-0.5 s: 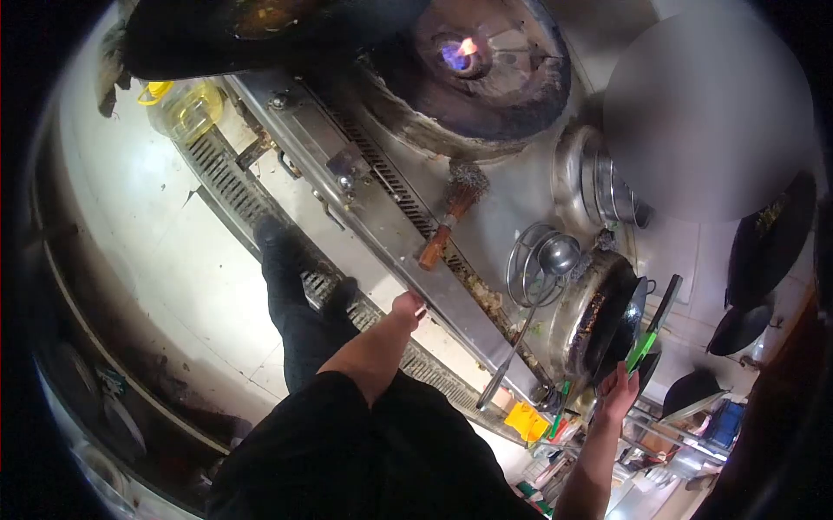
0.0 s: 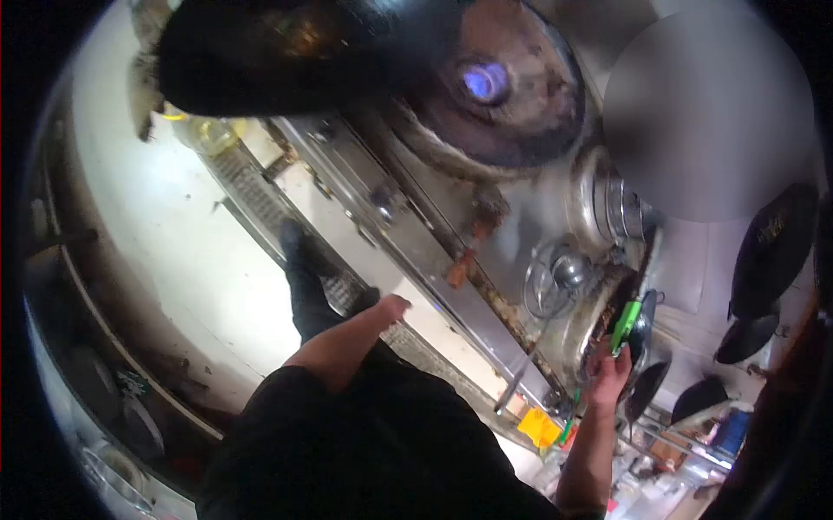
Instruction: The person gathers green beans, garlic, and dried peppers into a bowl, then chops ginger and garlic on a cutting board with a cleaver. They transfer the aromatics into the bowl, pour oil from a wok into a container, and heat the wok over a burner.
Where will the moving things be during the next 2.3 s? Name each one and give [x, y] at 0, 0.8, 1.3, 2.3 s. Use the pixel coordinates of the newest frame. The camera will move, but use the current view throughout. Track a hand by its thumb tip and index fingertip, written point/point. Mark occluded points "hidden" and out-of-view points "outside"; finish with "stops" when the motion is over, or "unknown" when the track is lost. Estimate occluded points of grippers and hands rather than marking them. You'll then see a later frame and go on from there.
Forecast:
green-handled utility lighter: [634, 309] [114, 52] outside outside
grey-brown rag: [147, 81] [147, 81] [147, 81] [150, 112]
left hand: [407, 310]/[412, 307] [116, 87]/[113, 82] [185, 15]/outside [142, 91]/[170, 73]
right hand: [604, 348]/[608, 344] [319, 161]/[354, 84] [423, 220]/[452, 174] [313, 210]/[332, 211]

